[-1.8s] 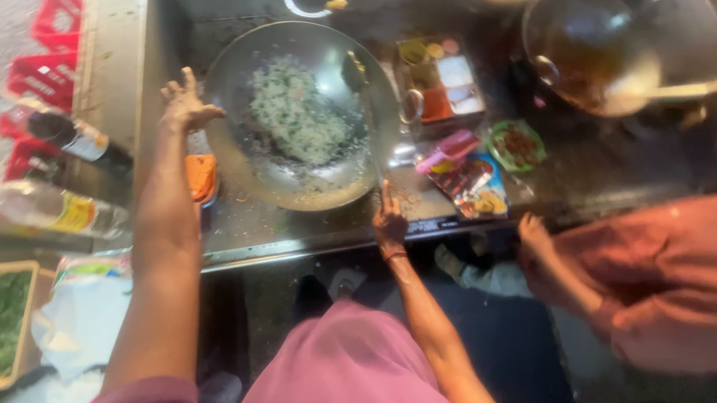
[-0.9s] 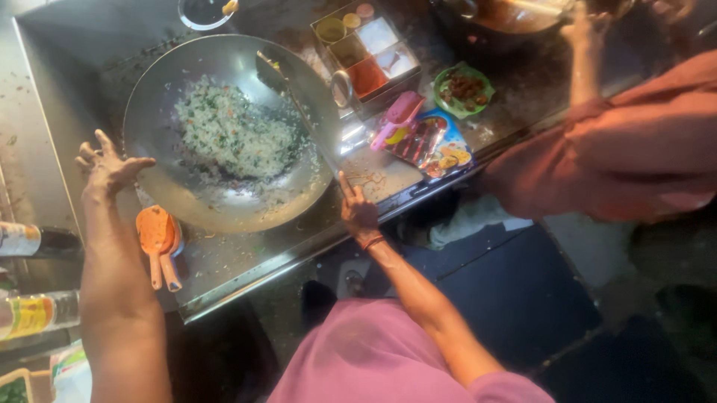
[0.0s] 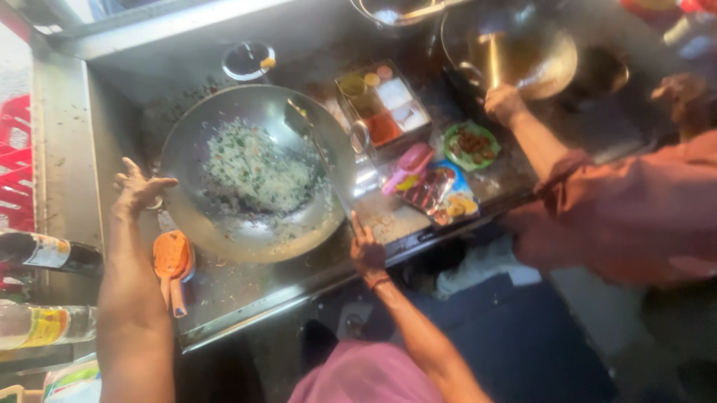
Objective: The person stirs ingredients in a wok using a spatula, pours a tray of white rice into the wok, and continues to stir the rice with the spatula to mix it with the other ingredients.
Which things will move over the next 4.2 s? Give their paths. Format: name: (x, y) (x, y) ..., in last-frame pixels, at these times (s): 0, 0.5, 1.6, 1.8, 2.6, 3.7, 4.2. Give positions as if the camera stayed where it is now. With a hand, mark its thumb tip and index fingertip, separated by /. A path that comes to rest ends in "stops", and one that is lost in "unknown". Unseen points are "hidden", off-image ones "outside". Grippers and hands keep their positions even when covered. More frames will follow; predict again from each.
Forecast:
long metal spatula: (322, 154) (327, 161) (326, 163) (320, 169) (315, 170) (296, 174) (305, 167)
left hand: (182, 179)/(119, 155) (184, 177)/(139, 150) (169, 176)/(120, 162) (177, 181)/(122, 162) (174, 184)/(123, 165) stops
right hand: (354, 238)/(353, 212) (356, 231)/(355, 206) stops

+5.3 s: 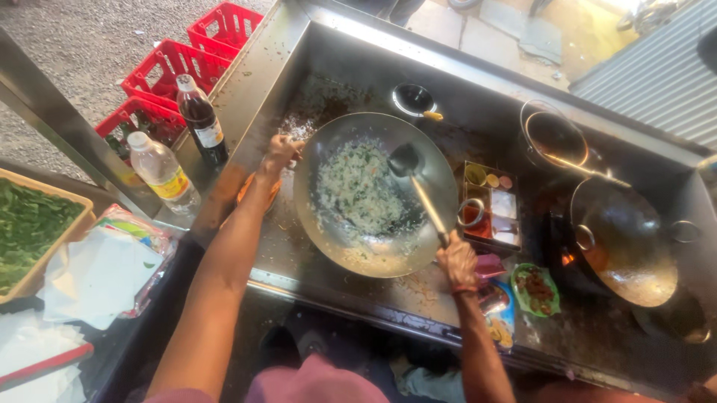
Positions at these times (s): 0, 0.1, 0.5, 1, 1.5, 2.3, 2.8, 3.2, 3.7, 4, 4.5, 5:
long metal spatula: (426, 201) (421, 192) (378, 208) (407, 222) (385, 236) (387, 261) (390, 222) (373, 198) (438, 254) (402, 223) (384, 226) (373, 209)
left hand: (302, 145)/(287, 136) (299, 140)/(297, 149) (301, 131)/(301, 140) (314, 133)/(311, 139) (317, 146)/(312, 144) (315, 166)/(293, 130) (314, 166)/(291, 130) (314, 168)/(292, 133) (312, 170)/(294, 139) (316, 165)/(296, 135) (311, 158)/(308, 144) (309, 162)/(294, 139)
right hand: (445, 245)/(450, 244) (445, 229)/(447, 225) (426, 219)/(417, 210) (433, 255)/(432, 241) (415, 272)/(416, 256) (414, 284)/(413, 269) (408, 248)/(407, 256) (408, 220)/(410, 217) (464, 244)/(466, 240) (425, 252)/(422, 248) (395, 256)/(400, 243) (377, 250)/(379, 242)

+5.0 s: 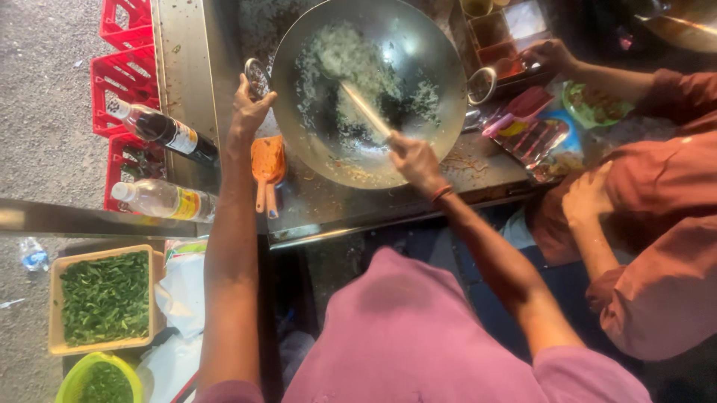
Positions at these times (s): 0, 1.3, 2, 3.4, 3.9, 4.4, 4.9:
long metal spatula: (365, 110) (375, 72) (403, 104) (430, 145) (437, 155) (397, 102) (415, 131)
large steel wok with ring handles: (369, 92) (371, 96) (370, 94) (371, 95) (369, 97) (364, 93) (374, 107)
left hand: (273, 93)/(243, 73) (279, 96)/(240, 74) (274, 102)/(239, 80) (279, 105)/(240, 82) (278, 104)/(240, 81) (272, 106)/(243, 82) (263, 127)/(248, 110)
right hand: (392, 153)/(390, 142) (416, 93)/(413, 84) (442, 123)/(441, 120) (465, 175)/(461, 164) (475, 181)/(470, 164) (458, 171)/(441, 151) (431, 176)/(441, 146)

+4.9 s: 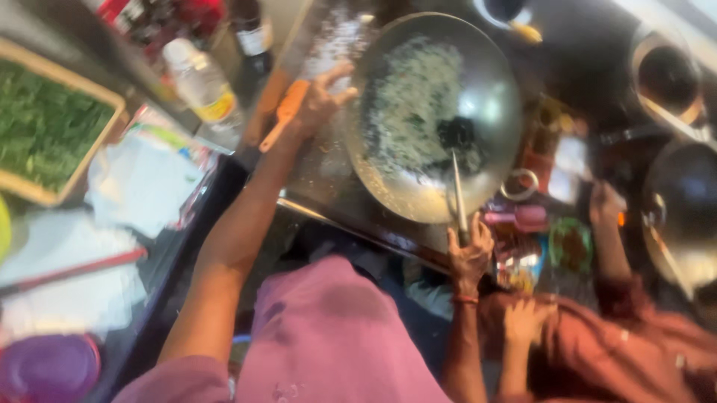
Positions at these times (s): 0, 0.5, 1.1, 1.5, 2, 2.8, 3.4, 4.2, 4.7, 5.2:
long metal spatula: (458, 185) (454, 258) stops
peach plastic tray: hidden hidden hidden hidden hidden outside outside (320, 262) (396, 209) (390, 198)
heap of white rice: hidden hidden hidden hidden hidden outside outside (287, 258) (352, 204) (392, 190)
left hand: (352, 94)/(347, 70) (284, 226)/(270, 204) (284, 263)/(261, 240) (226, 315)/(199, 299) (241, 376)/(224, 368) outside outside (287, 213)/(273, 197) (459, 145)/(439, 113) (468, 140)/(445, 114)
right hand: (450, 229)/(476, 212) (316, 278)/(299, 262) (311, 318)/(295, 310) (263, 369)/(256, 359) outside outside outside (402, 275)/(394, 279) (467, 239)/(436, 228) (432, 245)/(412, 236)

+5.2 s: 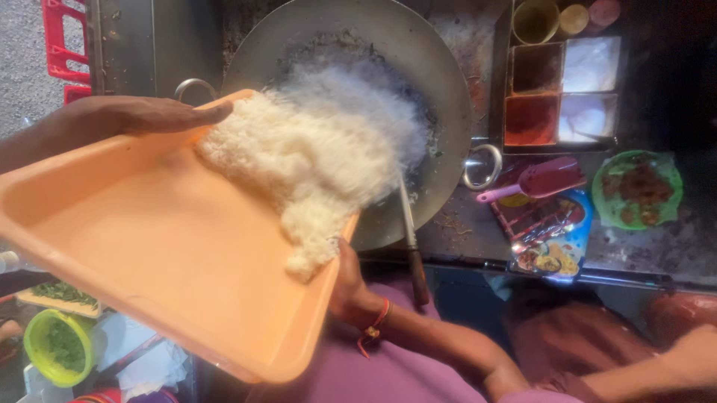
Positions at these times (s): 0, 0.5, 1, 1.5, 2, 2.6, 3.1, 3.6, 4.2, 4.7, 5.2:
peach plastic tray: (185, 233) (181, 242) (171, 237) (174, 239) (165, 226) (171, 283) (167, 345) outside (296, 360) (249, 301) hidden
heap of white rice: (308, 157) (304, 163) (299, 152) (337, 145) (358, 130) (343, 116) stops
left hand: (286, 72)/(250, 44) (267, 75)/(234, 57) (180, 108)/(152, 103) (199, 111)/(178, 108) (186, 113)/(164, 110) (171, 139)/(152, 133) (81, 336)/(82, 319) outside (283, 384)/(290, 386) (249, 333)/(246, 332) (273, 319)/(276, 311)
right hand: (333, 234)/(299, 234) (317, 247)/(296, 249) (310, 239)/(287, 243) (314, 229)/(286, 229) (318, 226)/(280, 235) (304, 251)/(279, 250) (288, 287)/(279, 276) outside (333, 339)/(341, 316) (260, 279)/(274, 267) (223, 276)/(229, 261)

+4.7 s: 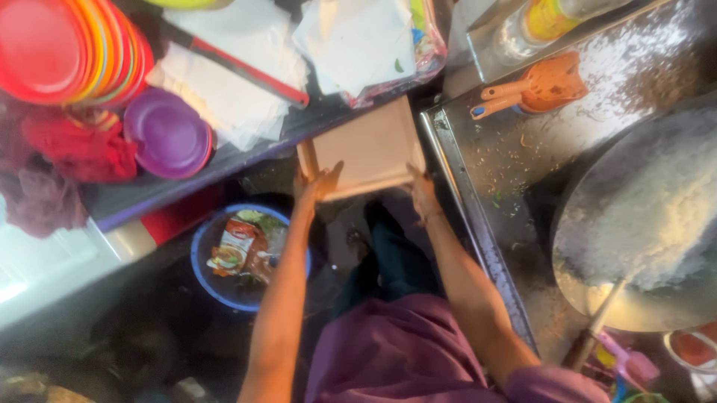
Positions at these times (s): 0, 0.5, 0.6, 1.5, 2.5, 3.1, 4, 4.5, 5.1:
long metal spatula: (602, 313) (602, 313) (602, 313) (601, 307) (687, 342) (650, 328) (669, 277) (666, 363) (611, 339)
large steel wok with ring handles: (655, 218) (655, 218) (655, 218) (655, 218) (669, 203) (680, 205) (666, 195) (675, 201) (664, 198)
left hand: (327, 171)/(311, 158) (358, 192)/(361, 186) (362, 197)/(365, 192) outside outside outside outside outside outside
right hand: (407, 161)/(410, 161) (402, 117)/(407, 108) (414, 149)/(416, 138) (602, 345)/(585, 320) (667, 399)/(636, 387) (657, 390)/(650, 379) (627, 326)/(657, 322) outside outside/(622, 398)

